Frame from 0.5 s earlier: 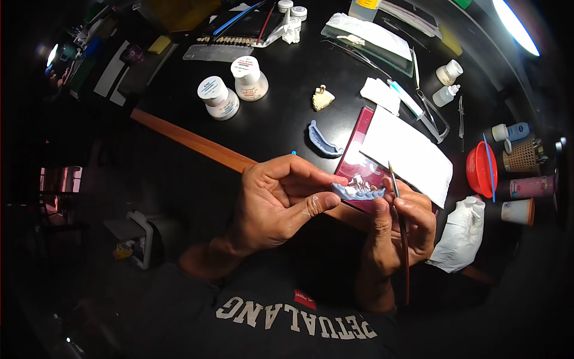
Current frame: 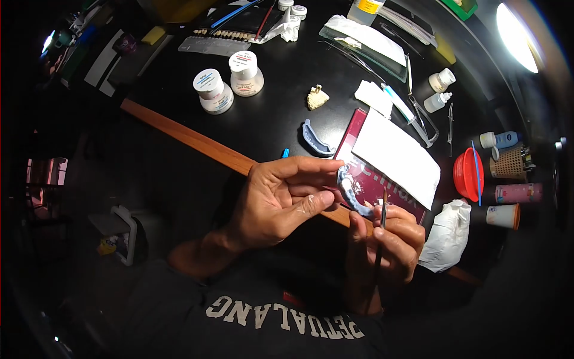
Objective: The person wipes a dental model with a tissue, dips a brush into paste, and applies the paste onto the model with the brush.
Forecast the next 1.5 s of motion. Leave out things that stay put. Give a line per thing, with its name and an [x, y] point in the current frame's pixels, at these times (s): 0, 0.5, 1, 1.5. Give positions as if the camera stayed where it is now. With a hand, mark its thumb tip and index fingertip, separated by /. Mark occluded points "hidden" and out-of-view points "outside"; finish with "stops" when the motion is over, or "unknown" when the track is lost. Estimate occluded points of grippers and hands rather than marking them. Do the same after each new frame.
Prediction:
blue curved dental model with white teeth: [350, 193] [338, 198] [326, 214] [322, 219]
thin brush with dark red handle: [380, 242] [352, 257] [396, 249] [398, 256]
left hand: [330, 198]/[338, 165] [330, 216]/[341, 171] [319, 224]/[343, 190] [315, 224]/[342, 199]
right hand: [351, 216]/[380, 229] [323, 237]/[350, 246] [382, 241]/[395, 227] [383, 241]/[388, 231]

